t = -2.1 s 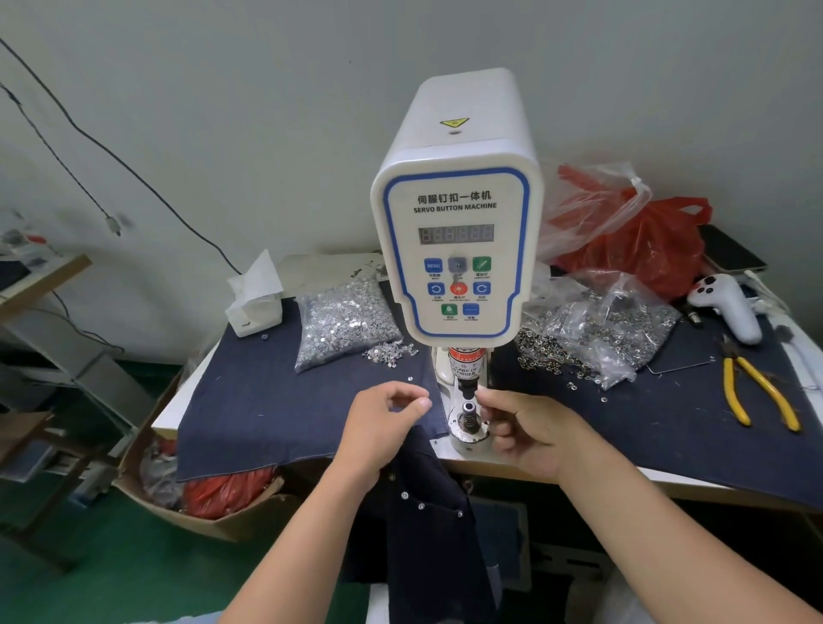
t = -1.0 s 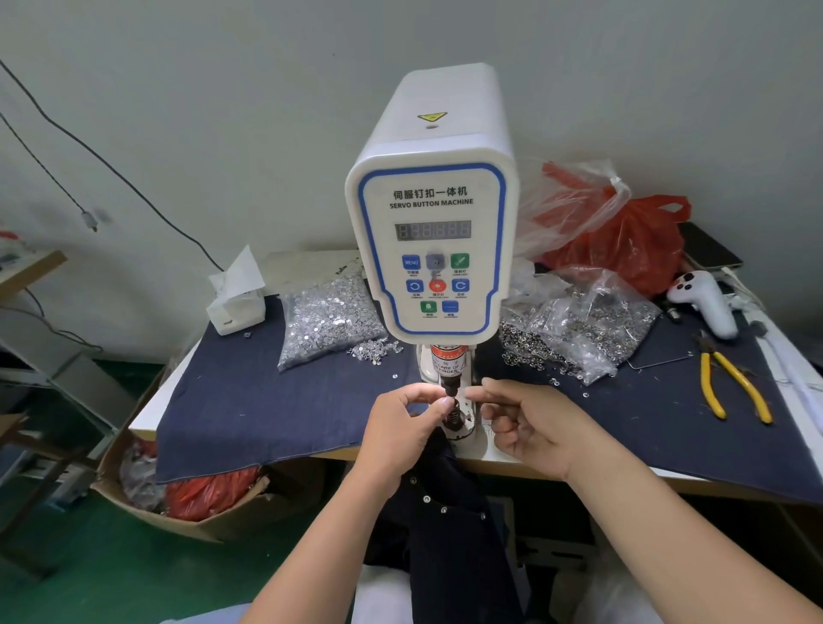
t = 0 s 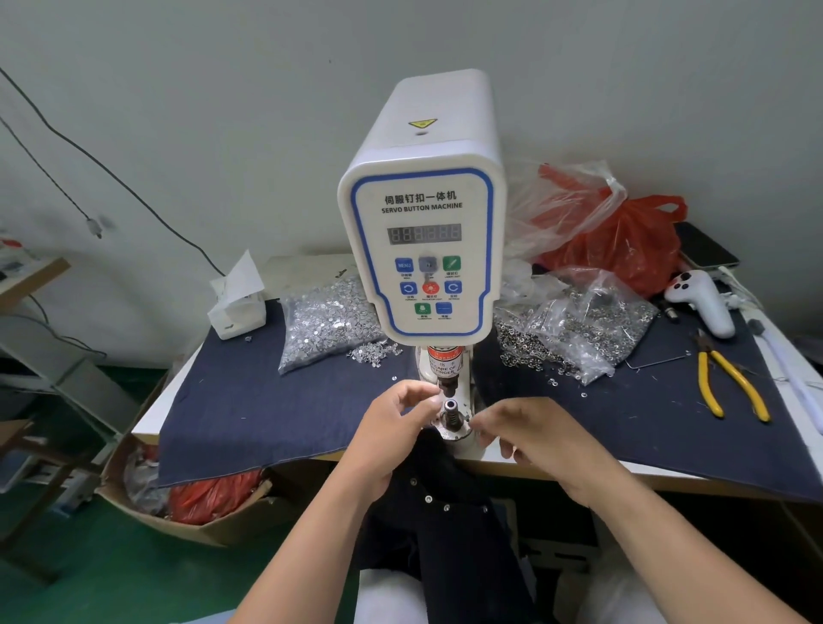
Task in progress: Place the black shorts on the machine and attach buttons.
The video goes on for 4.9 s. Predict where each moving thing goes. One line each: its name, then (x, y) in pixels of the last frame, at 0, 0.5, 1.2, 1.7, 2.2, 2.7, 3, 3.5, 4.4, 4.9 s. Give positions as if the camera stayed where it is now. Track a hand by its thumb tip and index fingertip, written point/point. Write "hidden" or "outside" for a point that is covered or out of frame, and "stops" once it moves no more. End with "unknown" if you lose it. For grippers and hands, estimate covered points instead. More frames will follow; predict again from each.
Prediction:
black shorts: (446, 534) (448, 543) (528, 538) (533, 529) (530, 527) (473, 514) (482, 508) (485, 502) (483, 513) (483, 512)
left hand: (438, 396)/(444, 392) (418, 414)/(430, 452) (464, 464)/(461, 447) (481, 469)/(486, 466) (439, 430)/(432, 460) (420, 408)/(418, 436) (414, 398)/(415, 425) stops
right hand: (476, 418)/(472, 430) (476, 506)/(483, 495) (476, 463)/(480, 458) (495, 459)/(496, 450) (487, 432)/(483, 432) (472, 425)/(475, 432) (465, 415)/(464, 416) (467, 407)/(461, 402) (475, 411)/(479, 401) (475, 410)/(479, 402)

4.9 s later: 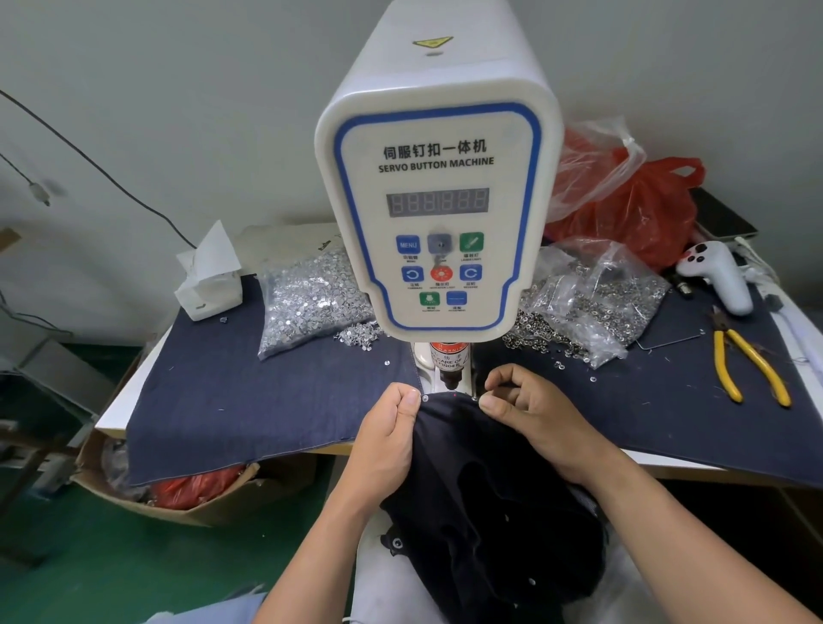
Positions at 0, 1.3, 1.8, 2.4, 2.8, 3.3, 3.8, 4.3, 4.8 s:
black shorts: (489, 512) (471, 563) (473, 558) (488, 551) (397, 507) (406, 486) (409, 479) (417, 483) (413, 490)
left hand: (412, 388)/(418, 416) (411, 445)/(410, 459) (371, 480)/(372, 467) (430, 440)/(440, 439) (379, 366)/(375, 419) (382, 351)/(384, 353) (387, 351)/(392, 355) (375, 354)/(381, 354) (380, 356)/(387, 347)
right hand: (479, 401)/(483, 392) (508, 426)/(497, 400) (509, 446)/(509, 462) (510, 425)/(511, 422) (592, 327)/(592, 335) (565, 345)/(572, 354) (553, 350)/(556, 349) (547, 351)/(551, 350) (553, 345)/(562, 352)

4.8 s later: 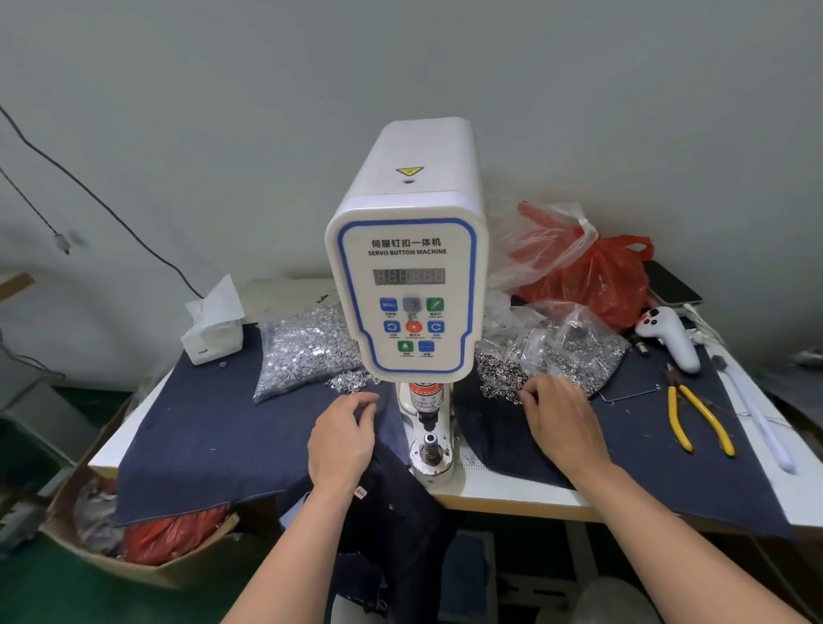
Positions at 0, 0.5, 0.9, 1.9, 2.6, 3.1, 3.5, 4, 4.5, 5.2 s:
black shorts: (392, 534) (383, 535) (387, 546) (397, 567) (412, 565) (413, 566) (407, 562) (404, 576) (419, 593) (469, 602)
left hand: (367, 402)/(374, 394) (375, 408)/(383, 403) (383, 419)/(388, 416) (415, 432)/(420, 430) (423, 430)/(428, 432) (427, 432)/(428, 436) (403, 432)/(415, 426) (364, 429)/(375, 438) (372, 429)/(383, 439) (429, 514)/(422, 505)
right hand: (524, 395)/(532, 402) (483, 403)/(478, 400) (450, 427)/(444, 428) (430, 435)/(430, 443) (467, 425)/(455, 430) (498, 428)/(482, 432) (492, 431)/(478, 436) (419, 540)/(425, 509) (421, 523)/(418, 506) (439, 488)/(441, 496)

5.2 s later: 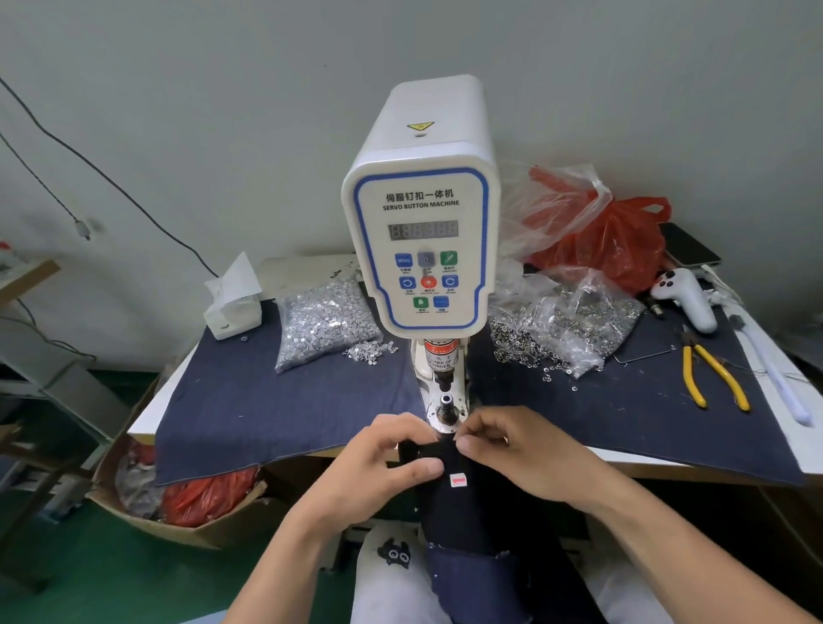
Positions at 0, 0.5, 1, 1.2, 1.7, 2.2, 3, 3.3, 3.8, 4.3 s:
black shorts: (486, 540) (485, 510) (479, 488) (479, 491) (476, 492) (476, 492) (477, 490) (477, 492) (483, 518) (395, 499)
left hand: (447, 463)/(440, 457) (441, 419)/(439, 429) (420, 406)/(426, 419) (420, 406)/(429, 418) (420, 399)/(421, 405) (417, 399)/(420, 406) (417, 399)/(420, 407) (419, 398)/(420, 406) (442, 431)/(441, 447) (345, 382)/(341, 409)
right hand: (456, 441)/(458, 448) (465, 408)/(468, 427) (464, 388)/(467, 409) (467, 390)/(472, 412) (470, 395)/(468, 405) (469, 392)/(468, 405) (471, 395)/(472, 410) (469, 393)/(470, 409) (452, 424)/(454, 437) (561, 358)/(555, 356)

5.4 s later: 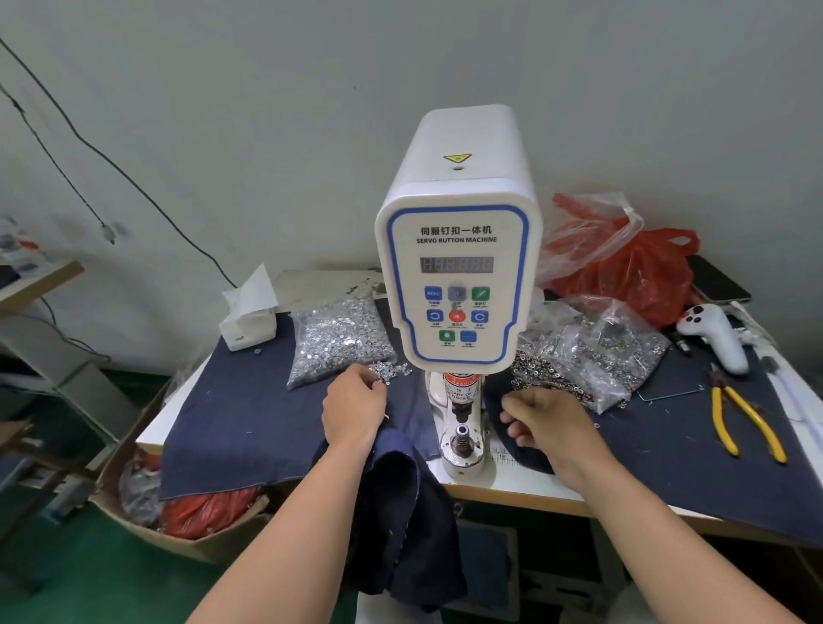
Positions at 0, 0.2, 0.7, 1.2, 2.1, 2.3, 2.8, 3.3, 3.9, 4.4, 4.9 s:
black shorts: (401, 515) (402, 518) (402, 522) (418, 541) (451, 564) (456, 562) (460, 563) (471, 565) (467, 567) (492, 579) (499, 569)
left hand: (373, 381)/(376, 377) (373, 383)/(374, 378) (372, 385)/(376, 380) (415, 414)/(420, 419) (450, 422)/(452, 423) (458, 422)/(458, 422) (463, 423)/(458, 429) (439, 418)/(447, 421) (438, 423)/(438, 443) (427, 447)/(455, 457) (453, 458)/(451, 460)
right hand: (507, 404)/(501, 408) (496, 420)/(494, 412) (474, 413)/(481, 425) (464, 415)/(465, 426) (475, 415)/(463, 426) (498, 411)/(484, 424) (518, 420)/(506, 433) (506, 425)/(493, 438) (474, 486)/(483, 477) (478, 492)/(479, 487) (484, 474)/(491, 478)

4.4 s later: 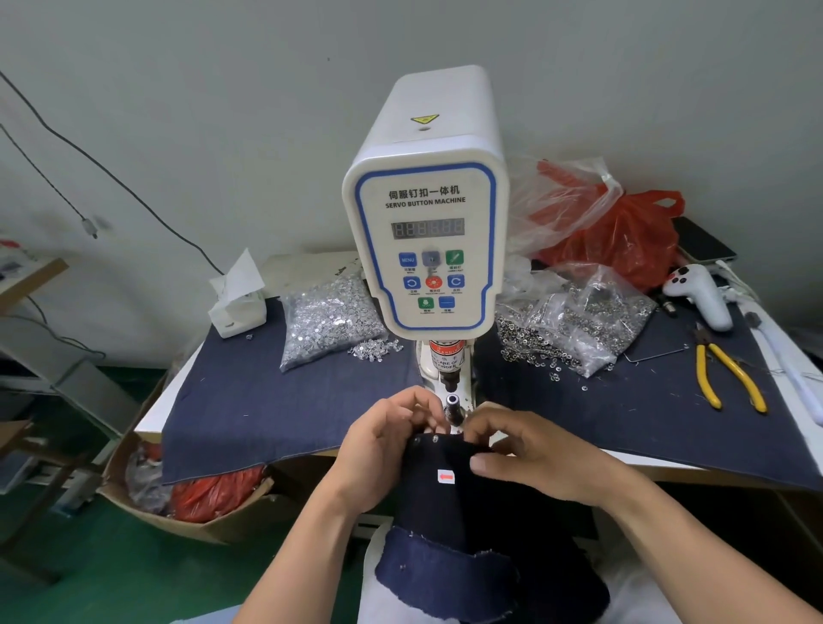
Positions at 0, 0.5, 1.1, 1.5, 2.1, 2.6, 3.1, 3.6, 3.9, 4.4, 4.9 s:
black shorts: (482, 534) (490, 525) (487, 491) (486, 491) (485, 495) (483, 494) (481, 493) (483, 509) (487, 521) (442, 514) (421, 534)
left hand: (416, 415)/(444, 424) (442, 425)/(440, 427) (423, 399)/(417, 399) (420, 405)/(415, 400) (420, 404)/(416, 401) (421, 403)/(415, 401) (420, 403)/(413, 399) (411, 424)/(427, 426) (443, 424)/(441, 434) (368, 400)/(357, 419) (330, 408)/(326, 433)
right hand: (468, 456)/(469, 451) (474, 439)/(480, 442) (471, 396)/(464, 399) (476, 400)/(462, 400) (476, 397)/(461, 396) (476, 395)/(463, 397) (477, 397)/(463, 397) (473, 416)/(464, 409) (464, 410)/(456, 408) (482, 453)/(479, 463) (460, 486)/(467, 474)

